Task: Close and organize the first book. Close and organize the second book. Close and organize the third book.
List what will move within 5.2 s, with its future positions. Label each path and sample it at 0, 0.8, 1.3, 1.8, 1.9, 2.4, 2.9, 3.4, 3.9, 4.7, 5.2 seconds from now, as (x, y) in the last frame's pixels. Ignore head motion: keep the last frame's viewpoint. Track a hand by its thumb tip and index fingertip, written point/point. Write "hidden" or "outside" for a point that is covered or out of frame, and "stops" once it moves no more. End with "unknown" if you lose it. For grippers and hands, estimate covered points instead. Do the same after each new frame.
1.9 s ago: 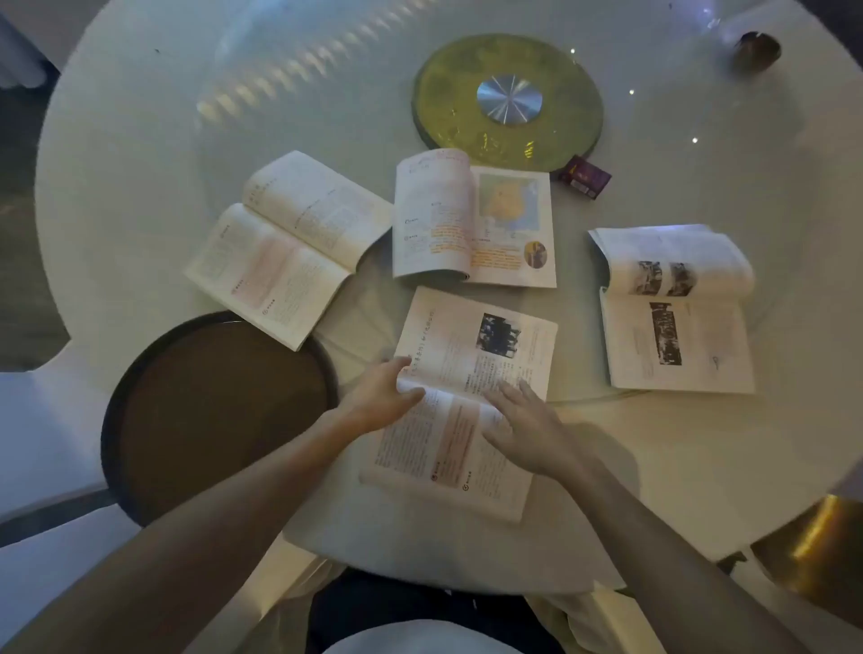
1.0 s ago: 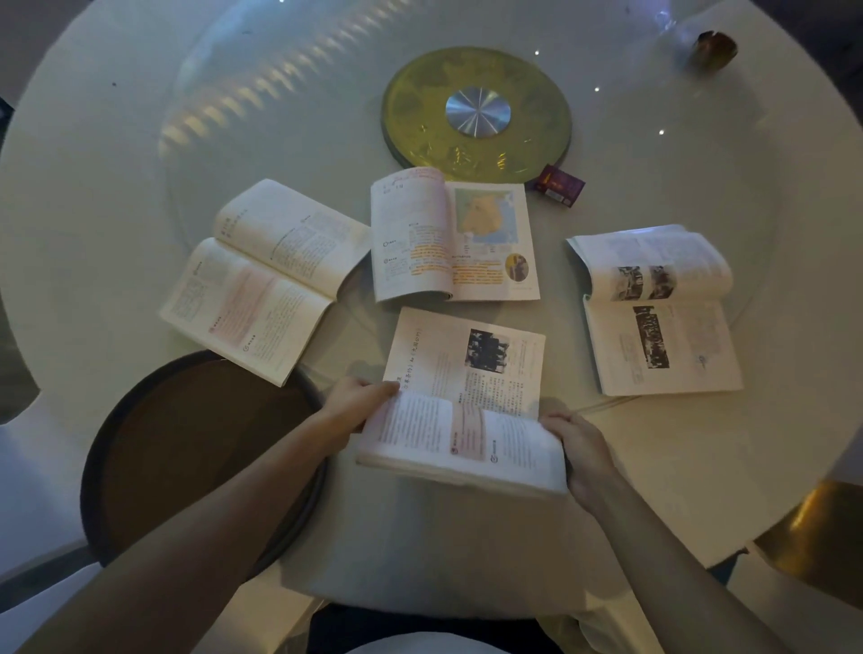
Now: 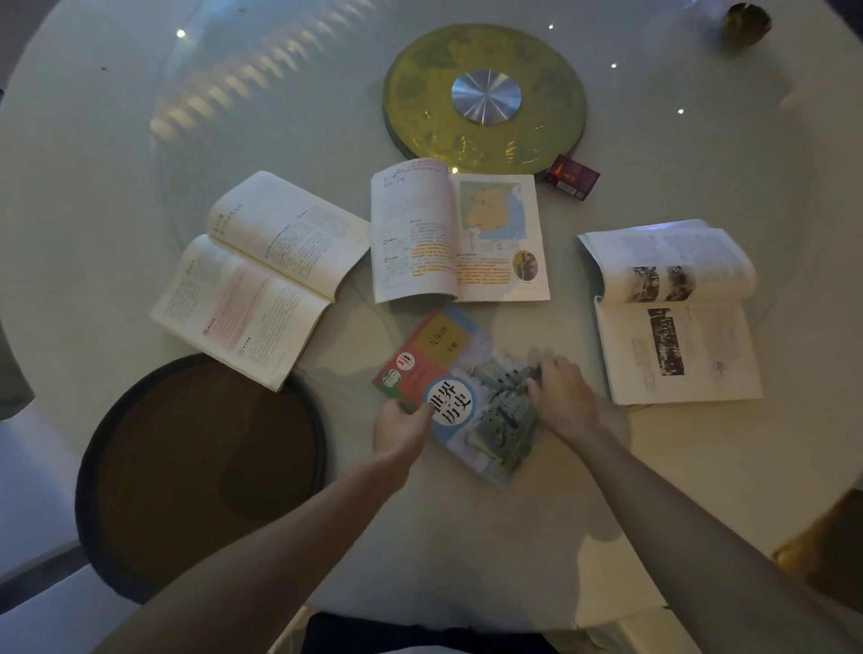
world history textbook with blue-green illustrated cover: (461, 395) (466, 401) (440, 405) (440, 405) (440, 405) (440, 405) (440, 405) (440, 405) (440, 405) hidden hidden
Chinese history textbook with ochre illustrated cover: (673, 310) (673, 310) (673, 310) (670, 312) (669, 315) (698, 355) (688, 365) (640, 351) (486, 380) (469, 400) (467, 402)
left hand: (426, 407)/(426, 408) (446, 416)/(436, 375) (606, 349)/(574, 328) (634, 290)/(603, 277) (625, 286)/(597, 281) (651, 361)/(657, 356) (634, 363)/(611, 334) (584, 363)/(580, 355) (441, 431)/(433, 423) (429, 416)/(426, 415) (410, 280)/(383, 276)
right hand: (530, 382)/(542, 366) (533, 430)/(537, 435) (702, 375)/(709, 375) (746, 391)/(748, 392) (729, 398)/(729, 398) (723, 404)/(711, 396) (716, 402)/(746, 385) (692, 374)/(697, 346) (537, 382)/(530, 370) (514, 396)/(520, 408) (531, 262)/(539, 259)

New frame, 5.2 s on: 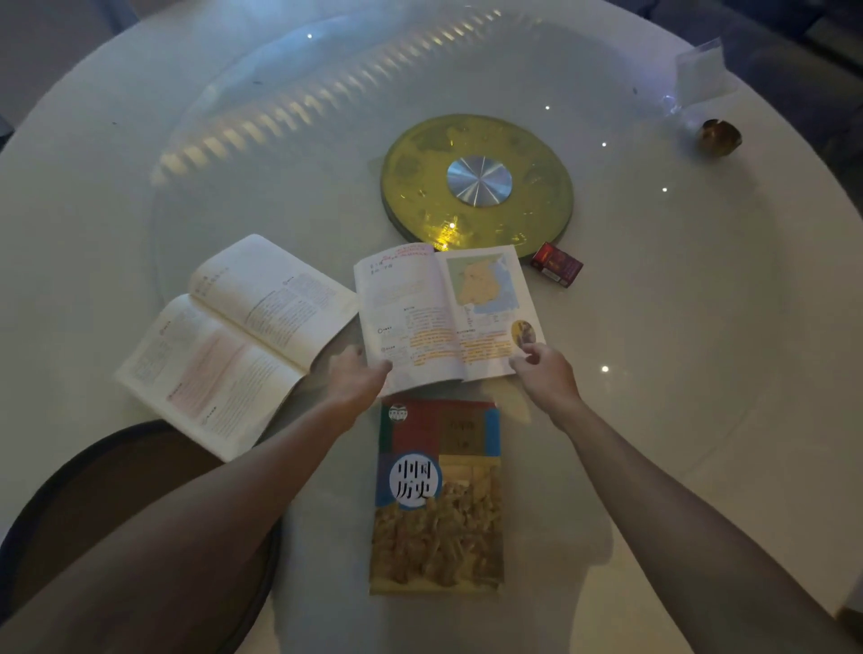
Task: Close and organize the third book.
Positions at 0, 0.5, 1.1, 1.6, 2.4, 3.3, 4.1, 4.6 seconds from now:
Chinese history textbook with horses on cover: (450, 317) (452, 319) (478, 311) (480, 315) (473, 317) (440, 493) (439, 485) (447, 428)
left hand: (389, 361)/(362, 352) (410, 328)/(386, 343) (472, 294)/(445, 285) (450, 293)/(463, 289) (422, 328)/(414, 329) (378, 538)/(374, 533) (394, 514)/(398, 500) (424, 442)/(413, 433)
right hand: (512, 352)/(521, 346) (517, 330)/(542, 333) (527, 337)/(522, 344) (538, 321)/(512, 336) (520, 347)/(519, 322) (492, 527)/(488, 514) (499, 515)/(490, 524) (500, 450)/(493, 456)

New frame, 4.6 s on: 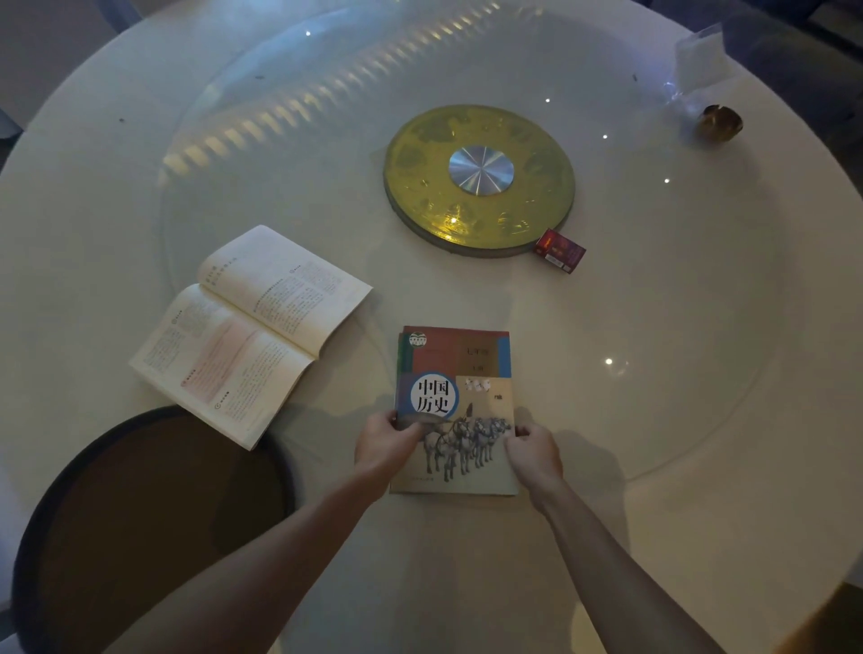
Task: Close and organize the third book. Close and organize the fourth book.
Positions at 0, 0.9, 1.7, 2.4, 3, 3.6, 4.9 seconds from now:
Chinese history textbook with horses on cover: (454, 410) (451, 383) (451, 383) (451, 383) (451, 383) (451, 383) hidden
world history textbook with plain tan front: (252, 330) (252, 330) (259, 334) (241, 357) (329, 415) (357, 414) (454, 381)
left hand: (433, 422)/(421, 415) (220, 364)/(197, 369) (191, 406)/(194, 408) (155, 372)/(161, 359) (308, 415)/(318, 404) (311, 452)/(308, 453) (394, 397)/(392, 406)
right hand: (507, 430)/(501, 437) (316, 302)/(330, 283) (306, 290)/(348, 280) (324, 347)/(329, 347) (382, 413)/(371, 424) (400, 430)/(392, 391) (513, 395)/(510, 410)

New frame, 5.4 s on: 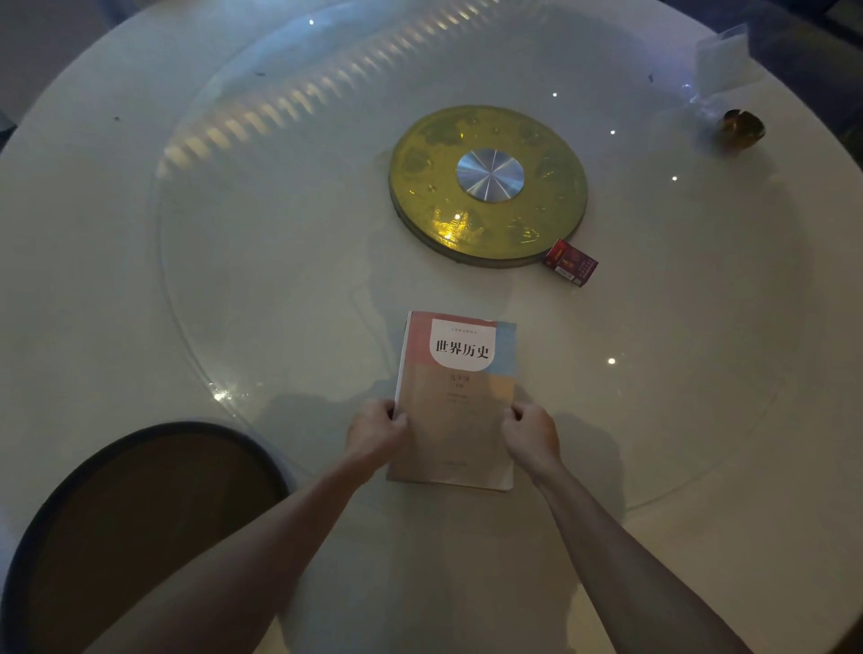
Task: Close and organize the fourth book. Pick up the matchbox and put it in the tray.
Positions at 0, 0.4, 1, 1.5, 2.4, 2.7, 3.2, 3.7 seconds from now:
small red matchbox: (570, 262) (570, 262) (570, 262) (568, 265) (471, 305) (335, 385) (207, 501) (221, 496)
left hand: (401, 417)/(401, 433) (402, 417)/(407, 428) (503, 293)/(490, 284) (543, 273)/(544, 252) (479, 292)/(456, 288) (339, 381)/(321, 355) (180, 503)/(178, 484) (190, 500)/(194, 475)
right hand: (511, 415)/(509, 432) (505, 415)/(505, 434) (569, 323)/(574, 313) (579, 290)/(584, 266) (484, 326)/(465, 324) (343, 399)/(341, 394) (212, 525)/(205, 533) (209, 519)/(218, 512)

